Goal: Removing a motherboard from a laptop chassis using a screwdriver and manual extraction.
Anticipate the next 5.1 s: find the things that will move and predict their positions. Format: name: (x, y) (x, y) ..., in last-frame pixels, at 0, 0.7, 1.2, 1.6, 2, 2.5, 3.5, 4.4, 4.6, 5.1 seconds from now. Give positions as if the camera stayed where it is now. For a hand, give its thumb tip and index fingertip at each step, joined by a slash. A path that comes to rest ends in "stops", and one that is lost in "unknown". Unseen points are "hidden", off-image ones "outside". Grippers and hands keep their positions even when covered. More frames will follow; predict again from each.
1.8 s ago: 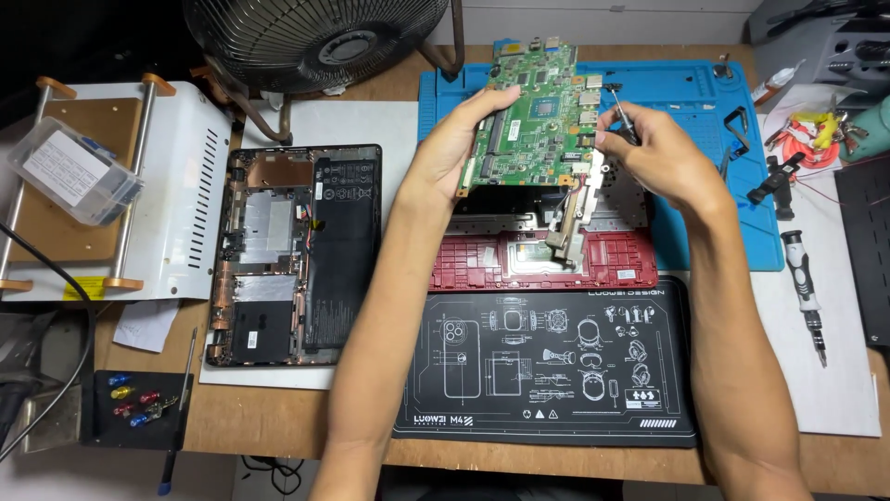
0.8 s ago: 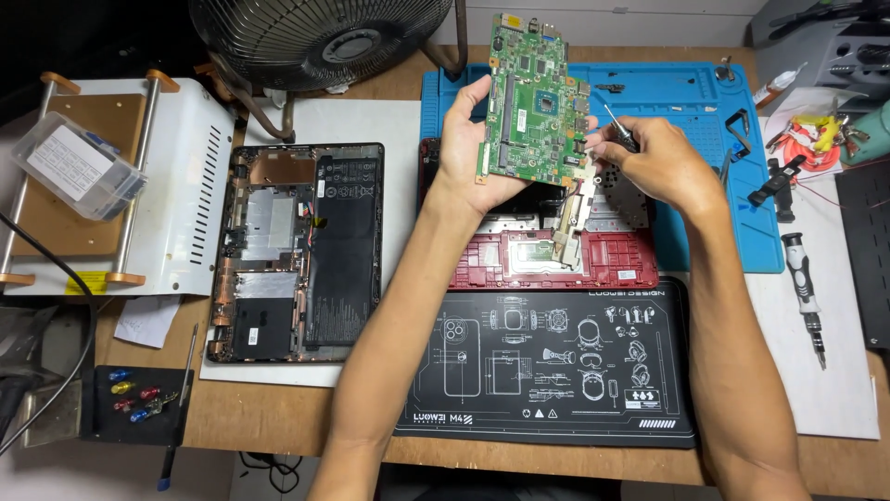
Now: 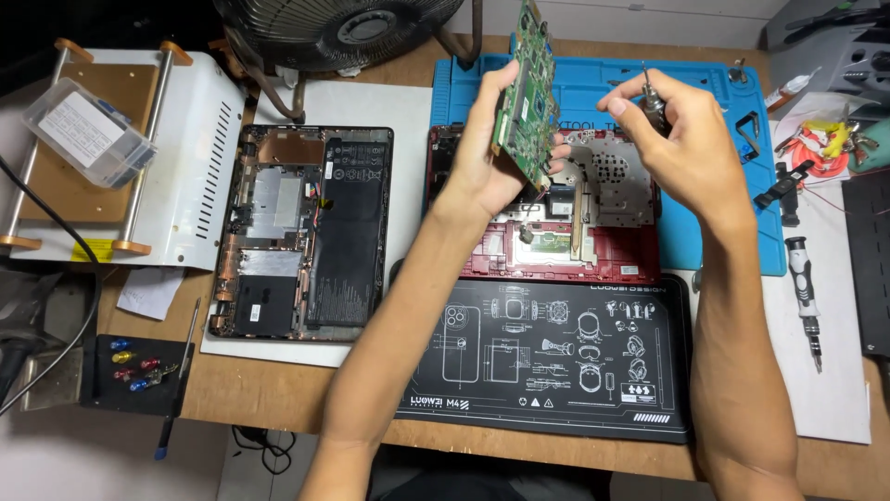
green laptop motherboard: (527, 97) (341, 208) (280, 183) (275, 174) (278, 173) (277, 174) (276, 192) stops
black precision screwdriver: (654, 107) (409, 271) (333, 250) (324, 245) (328, 251) (326, 253) (321, 253) (321, 254) (321, 254) (350, 229)
left hand: (512, 68)/(561, 97) (366, 244)/(329, 189) (313, 217)/(272, 191) (306, 204)/(271, 180) (313, 200)/(277, 175) (314, 201)/(278, 175) (235, 300)/(224, 281) (235, 285)/(232, 281) (238, 287)/(231, 282) (248, 291)/(232, 279)
right hand: (613, 102)/(606, 113) (392, 292)/(373, 248) (330, 268)/(326, 225) (319, 259)/(318, 220) (328, 257)/(317, 217) (332, 256)/(315, 220) (329, 258)/(308, 232) (327, 258)/(308, 232) (327, 258)/(308, 233) (350, 242)/(342, 223)

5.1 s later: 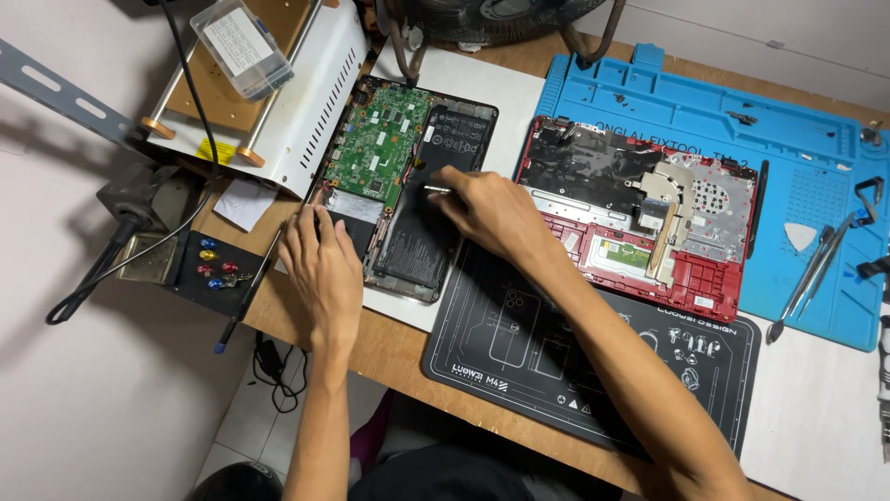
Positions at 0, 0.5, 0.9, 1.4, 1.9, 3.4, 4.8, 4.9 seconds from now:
metal heatsink plate with copper pipe: (666, 213) (666, 213) (666, 213) (671, 210) (673, 214) (669, 219) (651, 162) (624, 150)
black precision screwdriver: (444, 191) (671, 160) (721, 168) (694, 176) (701, 180) (714, 177) (744, 125) (703, 126)
left hand: (337, 224)/(324, 210) (446, 216)/(426, 185) (640, 244)/(632, 212) (664, 252)/(653, 212) (655, 249)/(663, 212) (667, 273)/(669, 223) (621, 217)/(636, 181) (597, 207)/(612, 172)
right hand: (442, 202)/(438, 183) (632, 173)/(640, 160) (689, 179)/(702, 185) (656, 197)/(672, 186) (668, 197)/(678, 186) (693, 189)/(705, 189) (695, 121)/(694, 113) (661, 125)/(667, 104)

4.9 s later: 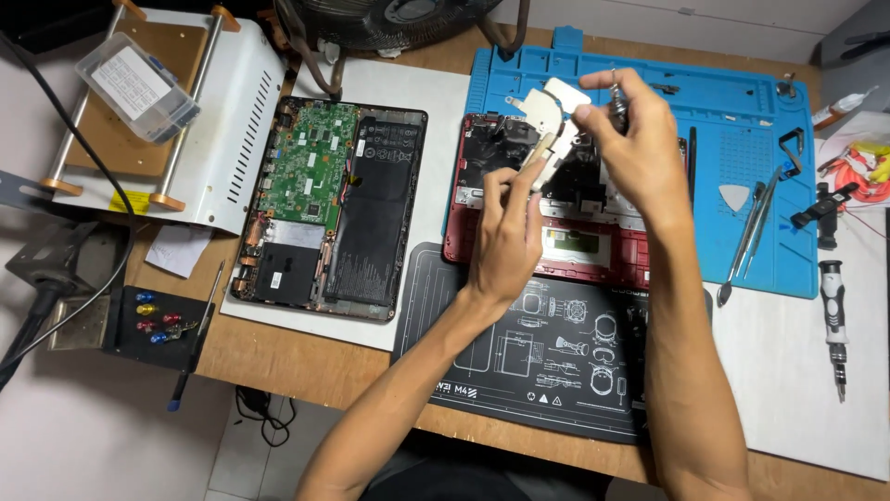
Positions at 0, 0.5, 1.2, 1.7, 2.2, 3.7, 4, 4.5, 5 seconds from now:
metal heatsink plate with copper pipe: (548, 139) (381, 164) (383, 173) (381, 184) stops
black precision screwdriver: (617, 106) (434, 189) (455, 182) (584, 125) (660, 135) (725, 103) (724, 104) (712, 104) (707, 102)
left hand: (533, 199)/(540, 163) (390, 215)/(387, 187) (406, 212)/(396, 196) (517, 147)/(512, 145) (530, 98)/(526, 101) (484, 111)/(501, 101) stops
right hand: (577, 110)/(580, 88) (418, 205)/(406, 172) (454, 205)/(444, 178) (564, 134)/(587, 108) (648, 131)/(666, 118) (712, 116)/(760, 79) (709, 114)/(756, 82) (687, 108)/(740, 78) (689, 100)/(742, 67)

